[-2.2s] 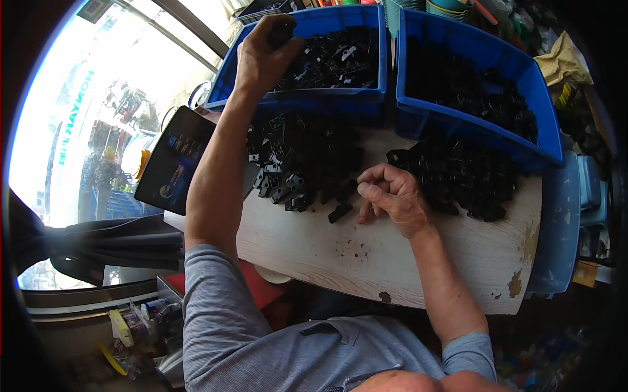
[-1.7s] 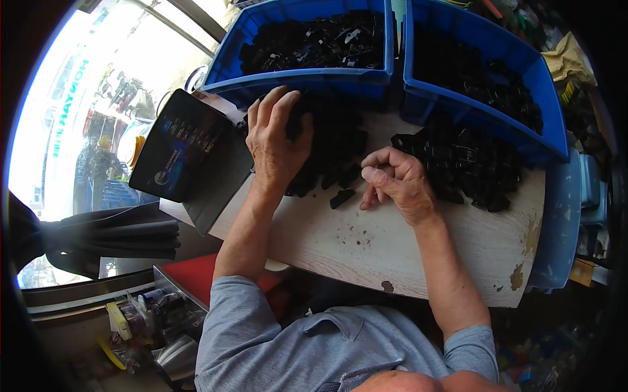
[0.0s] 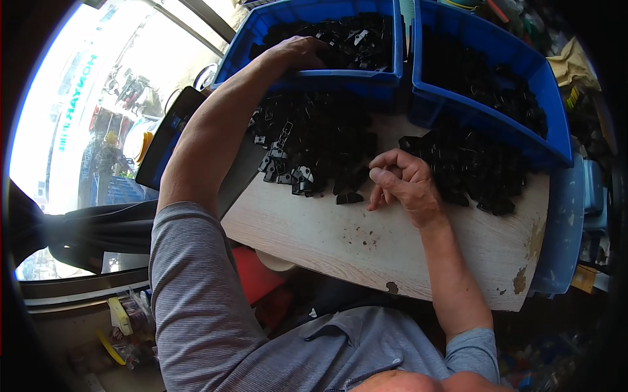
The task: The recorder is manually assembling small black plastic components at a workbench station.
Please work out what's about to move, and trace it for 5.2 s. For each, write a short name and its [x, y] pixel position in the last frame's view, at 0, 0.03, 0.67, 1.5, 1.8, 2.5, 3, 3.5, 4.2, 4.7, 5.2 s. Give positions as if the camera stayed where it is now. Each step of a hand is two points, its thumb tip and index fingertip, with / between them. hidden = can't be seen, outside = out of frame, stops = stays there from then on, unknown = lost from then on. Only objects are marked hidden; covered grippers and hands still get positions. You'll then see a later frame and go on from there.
left hand: [325, 69]/[326, 43] [324, 69]/[326, 44] [315, 20]/[302, 4] [332, 118]/[309, 83] [321, 96]/[307, 71] [330, 81]/[328, 48] [325, 79]/[326, 59] [322, 77]/[322, 59] [320, 80]/[327, 66] [323, 80]/[334, 60] [327, 77]/[334, 67]
right hand: [374, 173]/[373, 170] [374, 174]/[373, 171] [379, 172]/[377, 169] [377, 171]/[375, 169] [373, 174]/[371, 171] [347, 190]/[348, 185] [353, 194]/[353, 189] [352, 195]/[352, 190] [348, 200]/[349, 194] [347, 197]/[348, 191] [344, 195]/[345, 190]

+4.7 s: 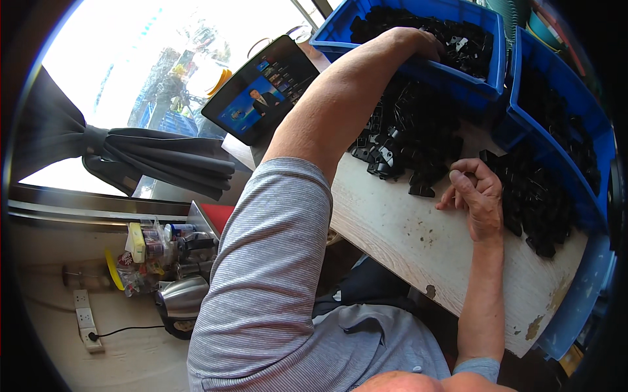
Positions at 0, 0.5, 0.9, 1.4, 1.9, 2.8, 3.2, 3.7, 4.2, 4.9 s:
handful of black plastic parts: hidden hidden hidden hidden [436, 37] [362, 121] [343, 64] hidden hidden hidden
black plastic housing: [422, 191] [422, 191] [422, 191] [422, 191] [422, 191] [422, 191] [422, 191] [422, 191] [432, 183] [446, 171]
left hand: [436, 67]/[445, 54] [435, 67]/[440, 61] [436, 59]/[439, 54] [438, 59]/[441, 53] [447, 47]/[443, 32] [371, 122]/[355, 84] [373, 64]/[341, 28] [415, 177]/[421, 173] [431, 226]/[439, 216] [436, 226]/[443, 208]
right hand: [453, 172]/[451, 169] [450, 170]/[448, 167] [453, 169]/[451, 167] [454, 169]/[453, 166] [459, 176]/[457, 173] [439, 239]/[438, 229] [434, 151]/[432, 142] [454, 178]/[453, 172] [469, 196]/[467, 190] [523, 244]/[535, 230]

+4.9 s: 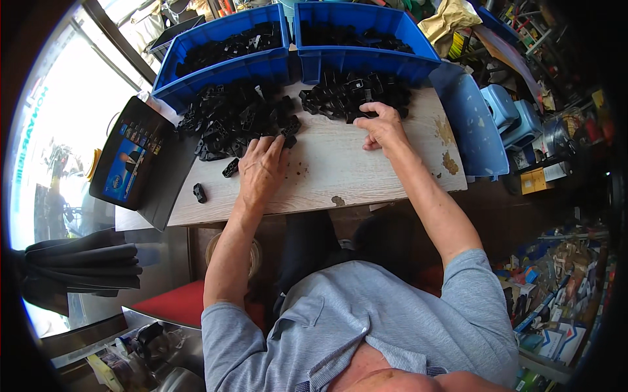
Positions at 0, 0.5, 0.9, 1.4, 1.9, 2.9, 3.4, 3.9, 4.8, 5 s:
black plastic housing: [289, 141] [293, 142] [316, 142] [351, 140] hidden hidden hidden hidden hidden hidden
black plastic clip piece: [365, 115] [347, 132] [352, 138] [360, 144] [363, 145] hidden hidden hidden hidden hidden
black plastic housing: hidden hidden hidden hidden hidden [314, 138] [313, 137] [315, 136] [334, 138] [335, 138]
black plastic clip piece: hidden hidden hidden hidden hidden hidden [343, 115] [330, 140] [341, 136] [341, 136]
left hand: [285, 151]/[281, 138] [281, 155]/[280, 140] [305, 157]/[305, 142] [344, 149]/[354, 139] [344, 159]/[354, 143] [306, 151]/[309, 136] [305, 148]/[307, 133] [305, 144]/[307, 128] [326, 137]/[337, 129] [324, 143]/[336, 131]
right hand: [355, 119]/[360, 110] [354, 131]/[356, 132] [354, 148]/[358, 137] [358, 155]/[354, 143] [359, 155]/[355, 144] [392, 126]/[395, 123] [330, 123]/[340, 112] [336, 147]/[338, 139] [343, 146]/[343, 137] [344, 144]/[342, 135]

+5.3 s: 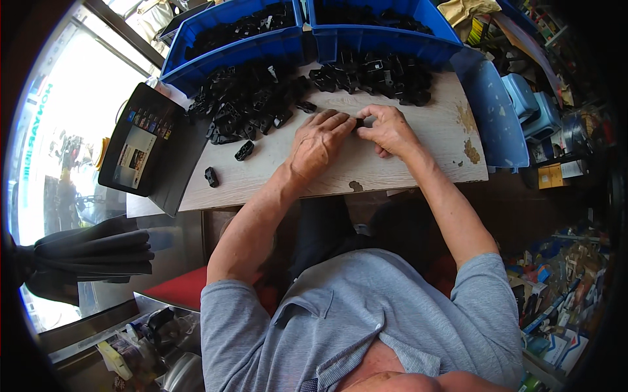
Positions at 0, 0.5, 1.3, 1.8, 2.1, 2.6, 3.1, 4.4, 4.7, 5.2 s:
black plastic clip piece: [359, 122] [395, 115] hidden hidden hidden hidden hidden hidden hidden hidden
black plastic housing: [306, 107] [317, 109] [335, 113] [328, 112] [330, 113] [386, 127] [391, 131] hidden hidden hidden
black plastic clip piece: hidden hidden hidden hidden [429, 109] [398, 134] [398, 132] [403, 132] [390, 138] [457, 102]
black plastic housing: [244, 150] [244, 150] [244, 150] [244, 150] [244, 150] [244, 150] [244, 150] [244, 150] [244, 150] [273, 146]
left hand: [340, 136]/[353, 118] [307, 119]/[314, 102] [328, 123]/[336, 108] [324, 121]/[328, 107] [326, 123]/[329, 109] [378, 133]/[386, 119] [376, 138]/[392, 128] [386, 142]/[401, 124] [329, 142]/[329, 124] [270, 166]/[273, 145]
right hand: [361, 132]/[358, 120] [401, 121]/[404, 117] [425, 104]/[431, 98] [418, 112]/[422, 110] [420, 112]/[428, 108] [401, 143]/[402, 135] [390, 142]/[390, 133] [400, 141]/[396, 130] [395, 147]/[398, 139] [456, 108]/[458, 109]

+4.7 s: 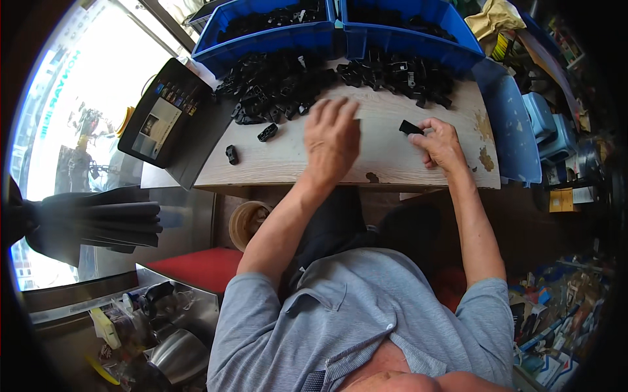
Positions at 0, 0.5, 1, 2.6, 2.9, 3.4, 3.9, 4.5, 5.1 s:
black plastic clip piece: [410, 128] [474, 103] hidden hidden hidden hidden hidden hidden hidden
black plastic housing: [268, 132] [298, 129] [345, 122] [358, 124] [398, 125] [408, 130] [407, 126] hidden hidden
black plastic clip piece: hidden hidden [446, 100] [417, 113] [402, 123] [407, 128] [414, 121] [415, 121] [409, 124]
left hand: [354, 122]/[355, 105] [295, 140]/[300, 121] [343, 131]/[346, 113] [343, 130]/[347, 113] [385, 124]/[396, 114] [390, 134]/[401, 123] [395, 124]/[411, 115] [400, 123]/[414, 115] [328, 122]/[325, 104]
right hand: [413, 137]/[417, 130] [474, 109]/[475, 111] [443, 98]/[446, 99] [414, 119]/[419, 112] [399, 133]/[399, 123] [398, 135]/[398, 129] [405, 130]/[405, 122] [410, 129]/[409, 121] [407, 131]/[412, 126]

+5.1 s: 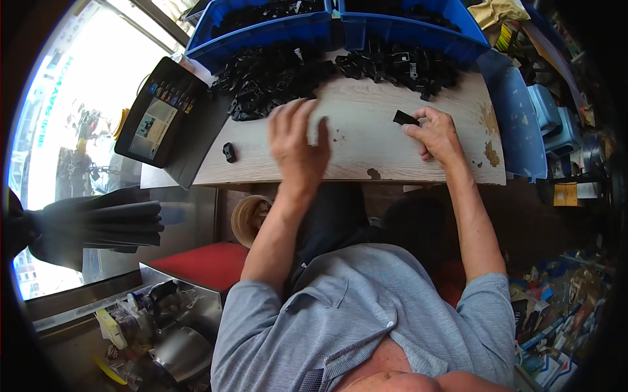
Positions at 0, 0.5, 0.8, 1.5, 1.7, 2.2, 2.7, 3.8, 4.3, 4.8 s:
black plastic clip piece: [405, 119] [429, 102] [471, 97] hidden hidden hidden hidden hidden hidden hidden
black plastic housing: [230, 152] [230, 152] [230, 152] [318, 112] [344, 103] [345, 99] [356, 102] [385, 106] [389, 112] hidden
black plastic clip piece: hidden hidden hidden hidden hidden [440, 105] [432, 111] [397, 109] [402, 113] [404, 116]
left hand: [317, 122]/[312, 103] [267, 146]/[265, 129] [277, 151]/[275, 135] [327, 112]/[339, 96] [337, 105]/[345, 93] [346, 92]/[339, 89] [345, 99]/[341, 91] [385, 112]/[388, 99] [388, 116]/[394, 104] [385, 128]/[402, 111]
right hand: [403, 127]/[408, 120] [431, 109]/[434, 108] [469, 94]/[471, 97] [425, 81]/[432, 79] [431, 82]/[436, 86] [440, 101]/[444, 107] [432, 107]/[435, 111] [397, 116]/[400, 111] [399, 125]/[401, 113] [399, 127]/[395, 115]

